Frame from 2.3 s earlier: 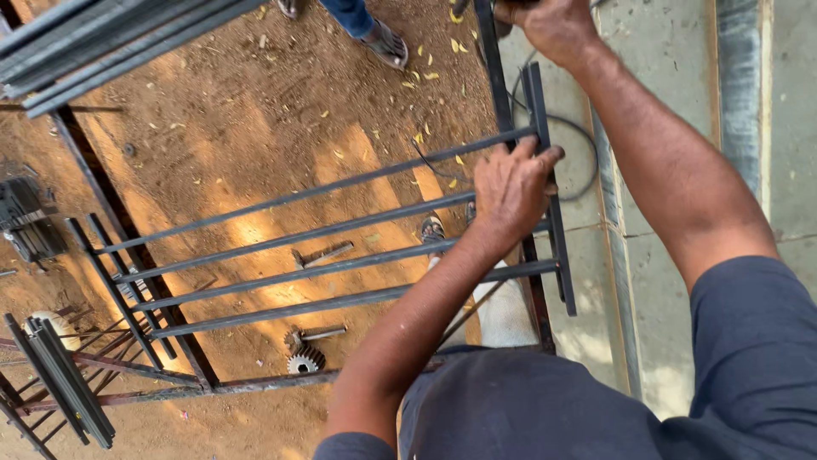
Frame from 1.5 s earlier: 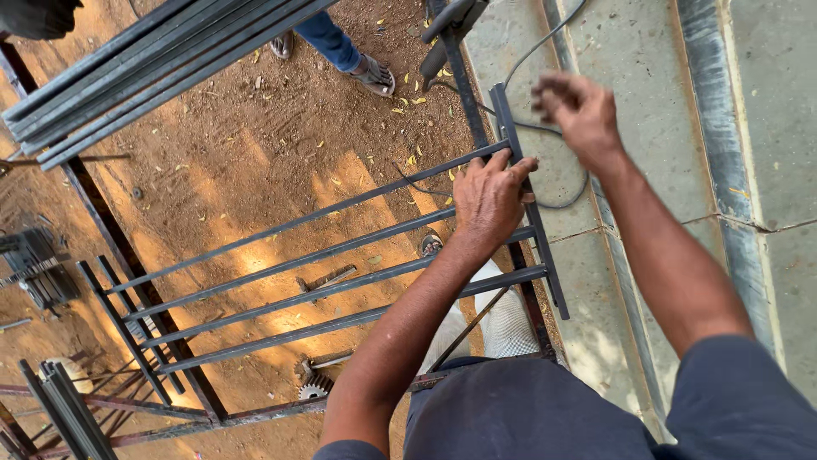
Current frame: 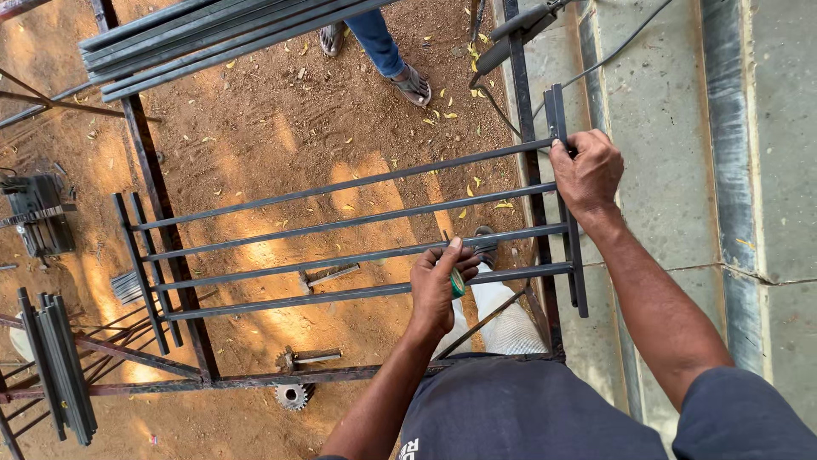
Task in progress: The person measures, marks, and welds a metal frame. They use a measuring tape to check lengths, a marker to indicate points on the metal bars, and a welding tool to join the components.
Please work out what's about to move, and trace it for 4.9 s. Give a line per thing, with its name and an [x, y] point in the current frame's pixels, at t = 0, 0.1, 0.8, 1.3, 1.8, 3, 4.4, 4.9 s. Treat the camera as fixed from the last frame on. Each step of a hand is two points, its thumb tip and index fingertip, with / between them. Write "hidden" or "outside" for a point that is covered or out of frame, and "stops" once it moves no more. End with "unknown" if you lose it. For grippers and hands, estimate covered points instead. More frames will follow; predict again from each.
green and white tape measure: [456, 282] [457, 284] [523, 297] [561, 340] [561, 345] [557, 348] hidden hidden
left hand: [456, 242]/[458, 249] [454, 242]/[458, 248] [518, 281]/[497, 284] [496, 161]/[483, 179] [478, 141]/[469, 132] [476, 142]/[470, 130] [215, 182]/[235, 184] [238, 187]/[258, 185]
right hand: [556, 145]/[564, 151] [555, 146]/[570, 145] [502, 303]/[518, 278] [547, 338]/[559, 317] [551, 337]/[563, 325] [548, 342]/[560, 332] unknown

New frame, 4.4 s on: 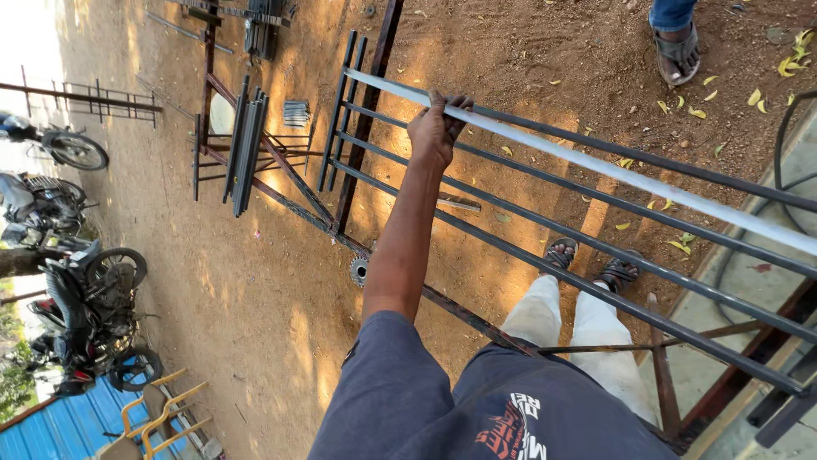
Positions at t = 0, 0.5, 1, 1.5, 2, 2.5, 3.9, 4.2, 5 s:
left hand: [433, 91]/[446, 102] [445, 105]/[462, 112] [531, 202]/[526, 208] [648, 264]/[638, 251] [753, 320]/[747, 303] [722, 309]/[713, 295] [702, 249]/[708, 225] [694, 239]/[694, 224] [680, 238]/[678, 226]

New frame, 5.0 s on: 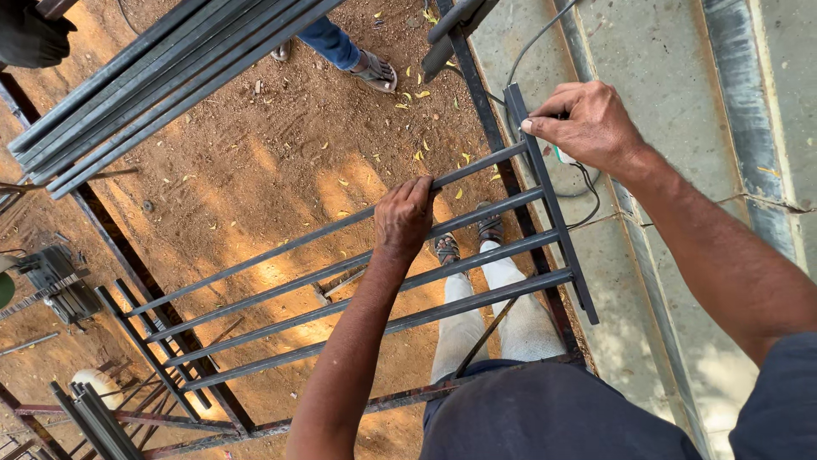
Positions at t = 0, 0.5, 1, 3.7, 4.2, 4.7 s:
green and white tape measure: [567, 153] [566, 153] [601, 136] hidden hidden hidden
left hand: [436, 189]/[429, 181] [437, 189]/[429, 181] [441, 190]/[429, 174] [221, 265]/[225, 262] [218, 248]/[228, 246] [241, 250]/[251, 245]
right hand: [531, 127]/[534, 124] [527, 125]/[532, 124] [576, 108]/[570, 92] unknown

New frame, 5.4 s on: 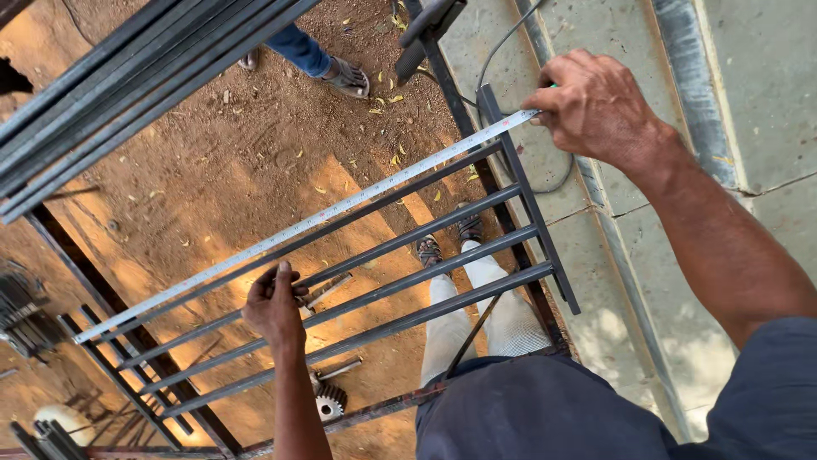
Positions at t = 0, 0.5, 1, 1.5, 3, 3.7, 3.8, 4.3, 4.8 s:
green and white tape measure: [551, 105] [549, 104] [535, 108] [519, 161] [555, 341] [572, 339] stops
black welding electrode holder: [430, 31] [430, 31] [430, 31] [430, 31] [430, 31] [430, 31] [437, 9] outside [656, 168]
left hand: [284, 266]/[282, 267] [310, 266]/[303, 265] [309, 270]/[302, 266] [303, 282]/[299, 275] [340, 320]/[333, 308] [338, 326]/[330, 320] [338, 312]/[328, 306] [412, 192]/[401, 183] [422, 178]/[413, 175]
right hand: [541, 114]/[533, 109] [546, 102]/[539, 103] [529, 112]/[520, 110] [509, 182]/[504, 164] [559, 325]/[575, 306] [456, 32]/[453, 16] [448, 25]/[442, 13] outside [649, 193]/[678, 159]

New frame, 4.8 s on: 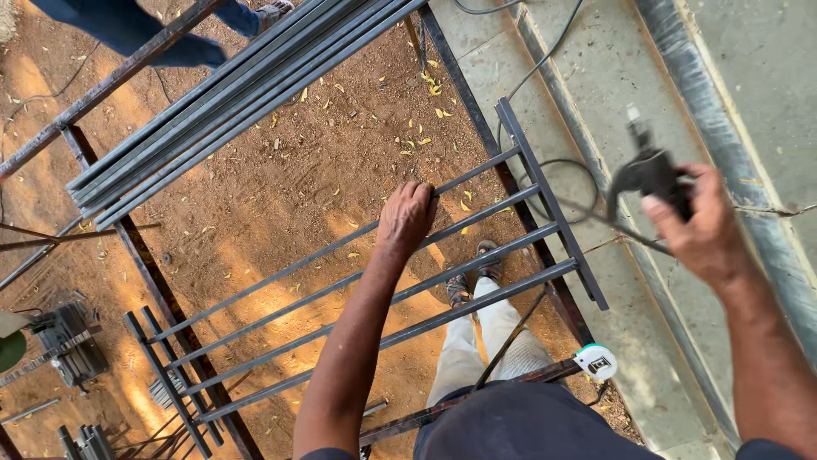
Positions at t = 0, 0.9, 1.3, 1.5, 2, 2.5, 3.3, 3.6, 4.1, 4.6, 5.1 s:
black welding electrode holder: [655, 176] [570, 206] [552, 210] [562, 204] [674, 180] [660, 171] [639, 152] [647, 157] [670, 175] [666, 176] [649, 176]
left hand: [436, 196]/[427, 194] [443, 196]/[432, 193] [441, 192]/[441, 188] [440, 191]/[440, 189] [432, 185]/[431, 182] [431, 182]/[432, 180] [435, 188]/[438, 184] stops
right hand: [652, 202]/[680, 170] [572, 226]/[590, 191] [557, 232]/[565, 197] [567, 227]/[582, 192] [662, 199]/[683, 184] [629, 200]/[655, 184] [602, 184]/[628, 173] [612, 186]/[636, 178] [638, 202]/[665, 187] [636, 202]/[666, 187] [624, 203]/[655, 185]

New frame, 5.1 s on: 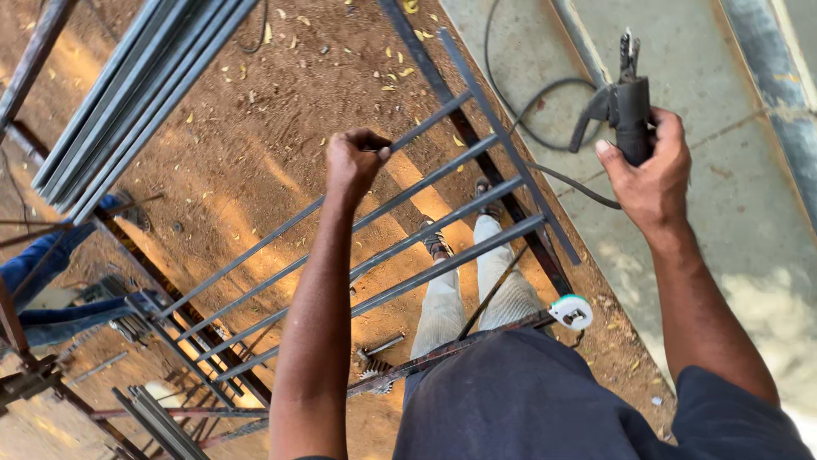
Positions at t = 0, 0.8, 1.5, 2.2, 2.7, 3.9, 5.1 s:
black welding electrode holder: [631, 109] outside outside outside outside outside [501, 151]
left hand: [390, 149]/[392, 142] [388, 154]/[390, 148] [391, 158]/[393, 149] [394, 157]/[395, 149] [393, 157]/[395, 149] [391, 108]/[442, 36] [397, 112]/[442, 34]
right hand: [603, 144]/[642, 118] [493, 45]/[527, 16] [463, 51]/[492, 22] [462, 53]/[484, 25] [462, 53]/[487, 26] [469, 47]/outside [514, 172]/[517, 129]

